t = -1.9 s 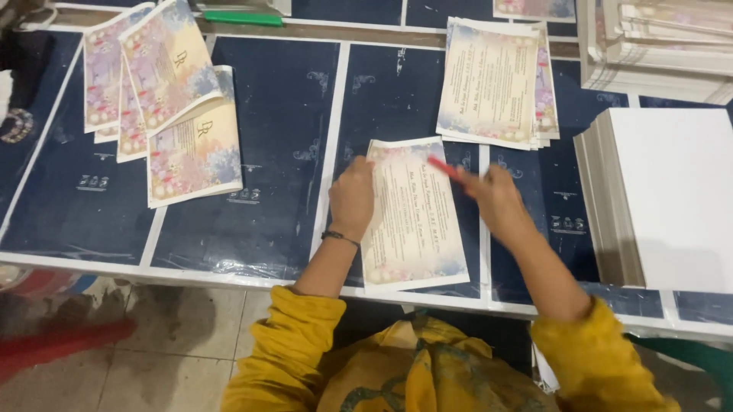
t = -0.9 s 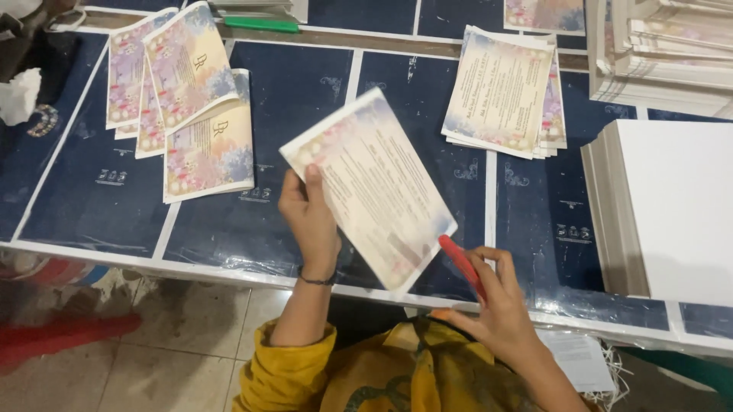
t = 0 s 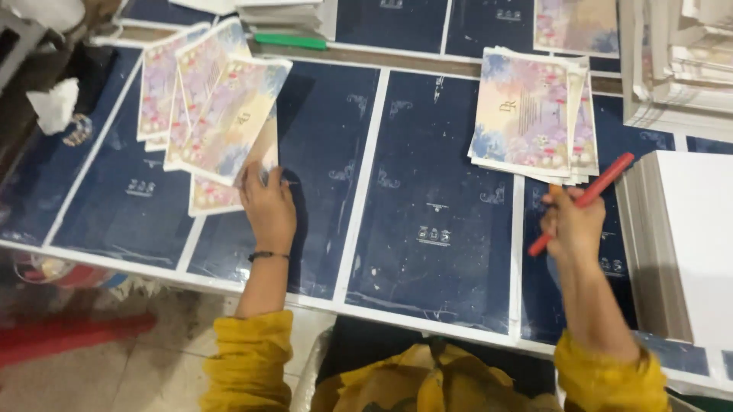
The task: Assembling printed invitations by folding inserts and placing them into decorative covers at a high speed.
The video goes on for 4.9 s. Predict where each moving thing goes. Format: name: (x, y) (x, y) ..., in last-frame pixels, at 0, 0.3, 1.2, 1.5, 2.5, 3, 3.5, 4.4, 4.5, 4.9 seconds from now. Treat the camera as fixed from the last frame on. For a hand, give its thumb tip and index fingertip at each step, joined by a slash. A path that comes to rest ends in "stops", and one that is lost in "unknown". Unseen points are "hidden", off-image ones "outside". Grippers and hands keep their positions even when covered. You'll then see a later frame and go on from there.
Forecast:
red folding stick: (582, 203) (572, 227) (505, 284) (507, 291) outside hidden hidden (588, 276) (583, 275) (553, 258)
floral invitation cover: (229, 183) (226, 189) (444, 232) (442, 238) (444, 260) (449, 262) (449, 258) (410, 247) (409, 248) (422, 251)
white insert board: (699, 246) (699, 246) (699, 246) (699, 246) (699, 246) outside (664, 251) (505, 259) stops
left hand: (279, 184)/(277, 165) (272, 185)/(261, 159) (461, 296)/(448, 290) (477, 301)/(462, 299) (325, 294)/(328, 285) (335, 275)/(333, 272) (460, 305)/(462, 273) (445, 308)/(443, 291) (445, 307)/(444, 290) (439, 310)/(444, 290)
right hand: (552, 185)/(568, 189) (545, 231)/(549, 218) (485, 280)/(483, 276) (479, 286)/(480, 280) (698, 277)/outside outside unknown

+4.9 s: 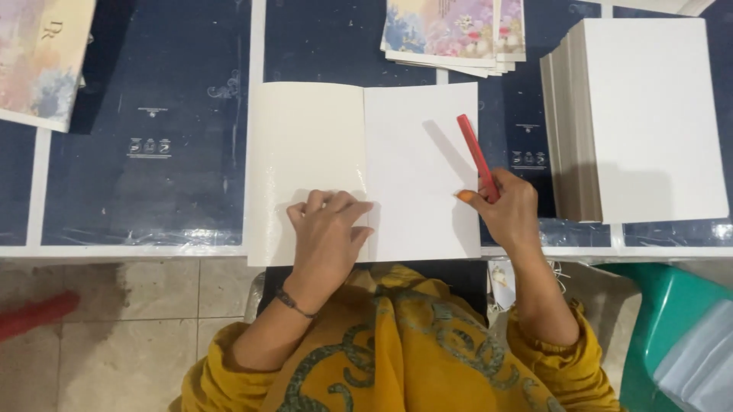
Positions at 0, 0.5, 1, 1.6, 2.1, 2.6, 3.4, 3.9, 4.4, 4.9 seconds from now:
red folding stick: (479, 160) (474, 162) (490, 176) (440, 203) (434, 192) (316, 168) (370, 207) (438, 171) (487, 192) (493, 191)
floral invitation cover: (338, 172) (336, 173) (347, 188) (393, 174) (393, 174) (394, 179) (396, 177) (394, 185) (400, 84) outside
white insert board: (421, 172) (421, 173) (428, 190) (634, 119) hidden hidden hidden hidden hidden hidden
left hand: (364, 232)/(368, 210) (365, 235)/(369, 215) (307, 269)/(297, 282) (422, 225)/(407, 181) (423, 235)/(409, 187) (423, 286)/(444, 268) (338, 231)/(328, 200) (359, 225)/(339, 194) (341, 139)/(334, 107) (389, 176)/(380, 120)
right hand: (462, 196)/(481, 192) (462, 198)/(478, 192) (463, 211)/(487, 205) (434, 238)/(446, 199) (448, 226)/(443, 193) (343, 166)/(352, 183) (393, 198)/(407, 225) (440, 193)/(440, 190) (475, 187)/(459, 181) (481, 190)/(463, 180)

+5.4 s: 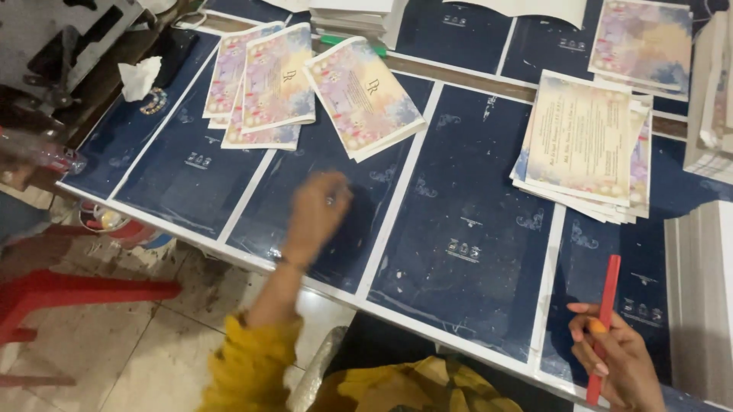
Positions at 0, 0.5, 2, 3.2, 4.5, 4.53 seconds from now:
red folding stick: (602, 330) (610, 325) (622, 337) (609, 356) outside outside
floral invitation cover: (259, 134) (248, 130) (511, 315) (511, 299) (467, 285) (469, 286)
white insert board: (722, 298) (722, 298) (722, 298) (722, 298) outside outside
left hand: (351, 197)/(352, 184) (290, 132)/(296, 131) (454, 227)/(474, 226) (495, 344)/(497, 336) (365, 273)/(362, 272) (365, 273)/(363, 272)
right hand: (591, 320)/(570, 306) (597, 317)/(578, 303) (572, 343)/(555, 310) (550, 349)/(569, 331) outside outside

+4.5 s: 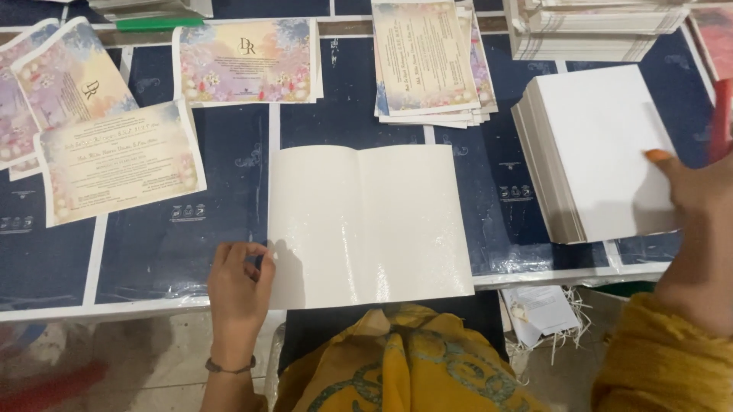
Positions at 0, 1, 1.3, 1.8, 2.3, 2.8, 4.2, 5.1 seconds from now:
red folding stick: (722, 126) (580, 192) (529, 215) (498, 216) (475, 201) (464, 204) (432, 241) (325, 252)
floral invitation cover: (369, 225) (359, 213) (320, 207) (322, 212) (327, 213) (336, 212) (393, 207) (391, 214)
white insert board: (610, 151) (488, 181) (433, 195) (416, 206) (413, 206) (413, 207) hidden hidden
left hand: (265, 257)/(264, 256) (378, 253)/(379, 229) (378, 260)/(374, 241) (374, 269)/(369, 249) (368, 270)/(365, 248) (366, 271)/(367, 247) (421, 259)/(408, 213) (433, 309)/(451, 290)

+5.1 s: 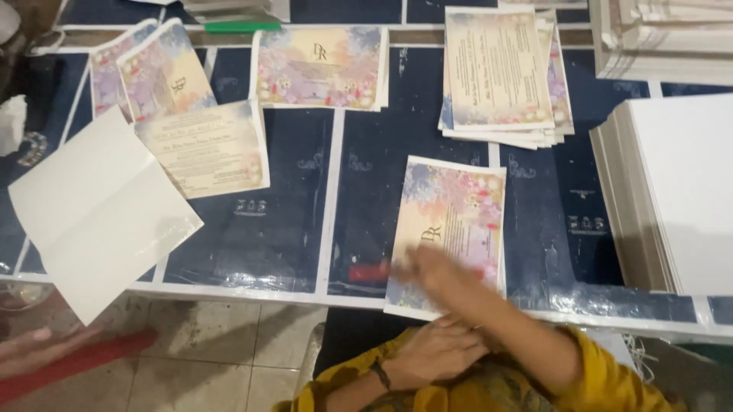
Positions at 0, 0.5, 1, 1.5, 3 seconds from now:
red folding stick: (376, 272) (438, 215) (527, 237) (633, 104) (491, 275)
floral invitation cover: (447, 240) (444, 241) (450, 235) (510, 109) (525, 80)
floral invitation cover: (206, 149) (206, 149) (206, 149) (190, 155) (424, 227)
left hand: (479, 344)/(501, 327) (460, 339)/(494, 327) (453, 319)/(454, 277) (219, 148)/(221, 112) (447, 252)/(425, 227)
right hand: (395, 256)/(412, 271) (451, 236)/(456, 237) (498, 258)/(503, 237) (588, 136)/(603, 130) (469, 267)/(466, 263)

